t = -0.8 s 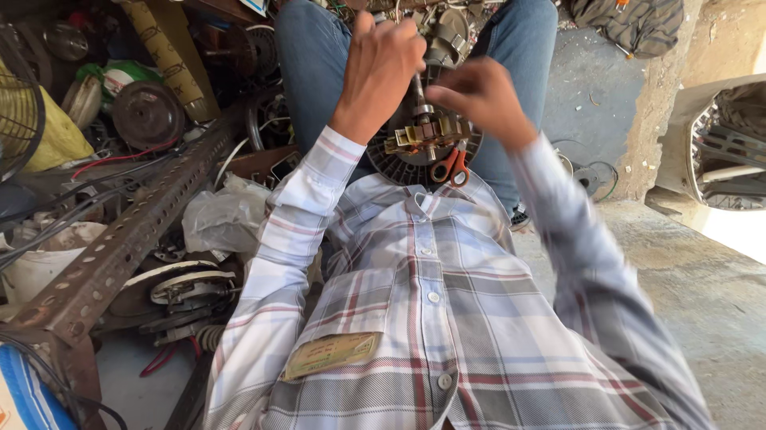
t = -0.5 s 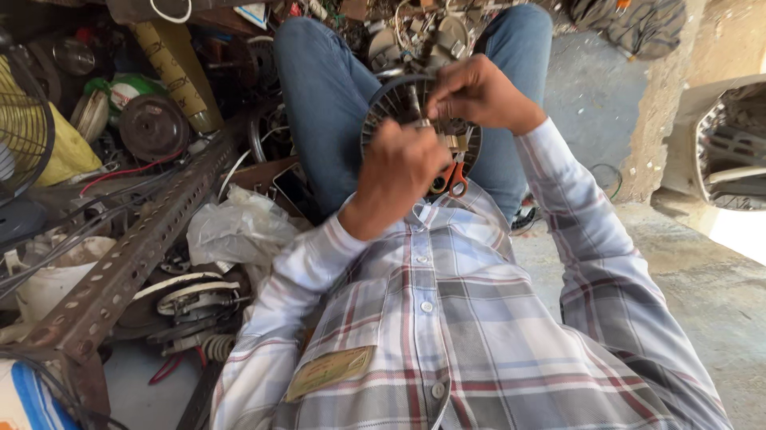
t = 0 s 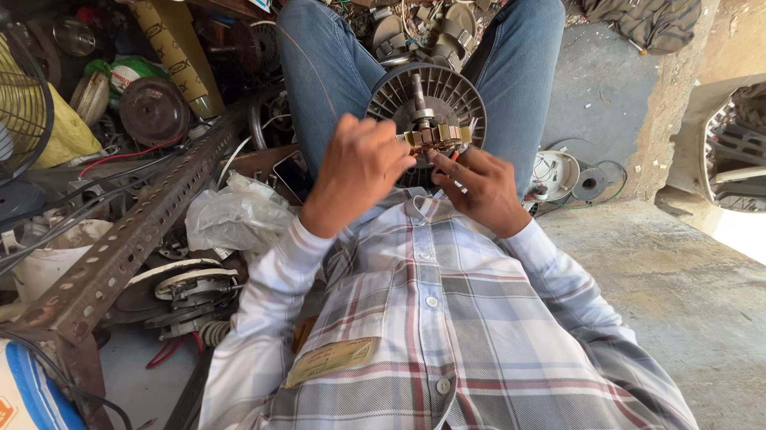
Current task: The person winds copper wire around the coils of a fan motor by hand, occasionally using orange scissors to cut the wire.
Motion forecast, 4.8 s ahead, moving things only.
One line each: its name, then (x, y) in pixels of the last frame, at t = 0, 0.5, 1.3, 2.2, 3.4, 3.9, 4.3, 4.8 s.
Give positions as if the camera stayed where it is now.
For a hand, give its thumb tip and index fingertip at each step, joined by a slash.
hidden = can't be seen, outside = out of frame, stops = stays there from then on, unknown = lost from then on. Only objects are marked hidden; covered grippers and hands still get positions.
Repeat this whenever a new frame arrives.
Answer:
thin copper wire: (317, 81) hidden hidden hidden hidden hidden (336, 100) hidden
left hand: (412, 171)/(402, 171) (417, 93)/(403, 93) (428, 109)/(413, 106) (439, 67)/(420, 68) (423, 117)/(408, 120) (459, 81)/(446, 84) (426, 194)/(422, 200) (420, 115)/(411, 111)
right hand: (435, 181)/(430, 157) (452, 133)/(462, 137) (428, 143)/(427, 139) (470, 106)/(479, 110) (439, 179)/(440, 152) (441, 96)/(444, 93) (456, 116)/(464, 109) (435, 177)/(434, 150)

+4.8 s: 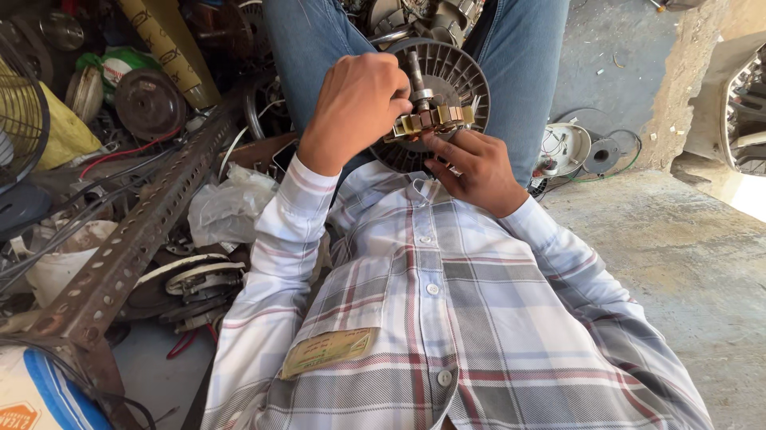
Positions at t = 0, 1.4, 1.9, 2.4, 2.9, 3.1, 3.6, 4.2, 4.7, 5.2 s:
fan motor stator with shaft: (430, 121) (403, 119) (393, 125) (419, 96) (421, 95) (420, 93) (425, 85) (422, 89) (417, 78) (425, 85)
thin copper wire: hidden (298, 91) (307, 82) (317, 73) (315, 75) (317, 77) (320, 77) (324, 64) (311, 89) (309, 78)
left hand: (408, 102)/(399, 98) (401, 159)/(399, 144) (394, 148)/(392, 134) (420, 136)/(419, 125) (415, 135)/(411, 131) (419, 136)/(416, 130) (425, 135)/(422, 106) (438, 119)/(431, 85) (411, 143)/(413, 123) (408, 156)/(419, 148)
right hand: (428, 165)/(425, 138) (420, 118)/(430, 94) (412, 117)/(424, 87) (447, 97)/(453, 72) (423, 122)/(417, 116) (446, 107)/(439, 98) (444, 96)/(444, 90) (436, 25)/(443, 18) (420, 44)/(417, 39) (441, 103)/(434, 92)

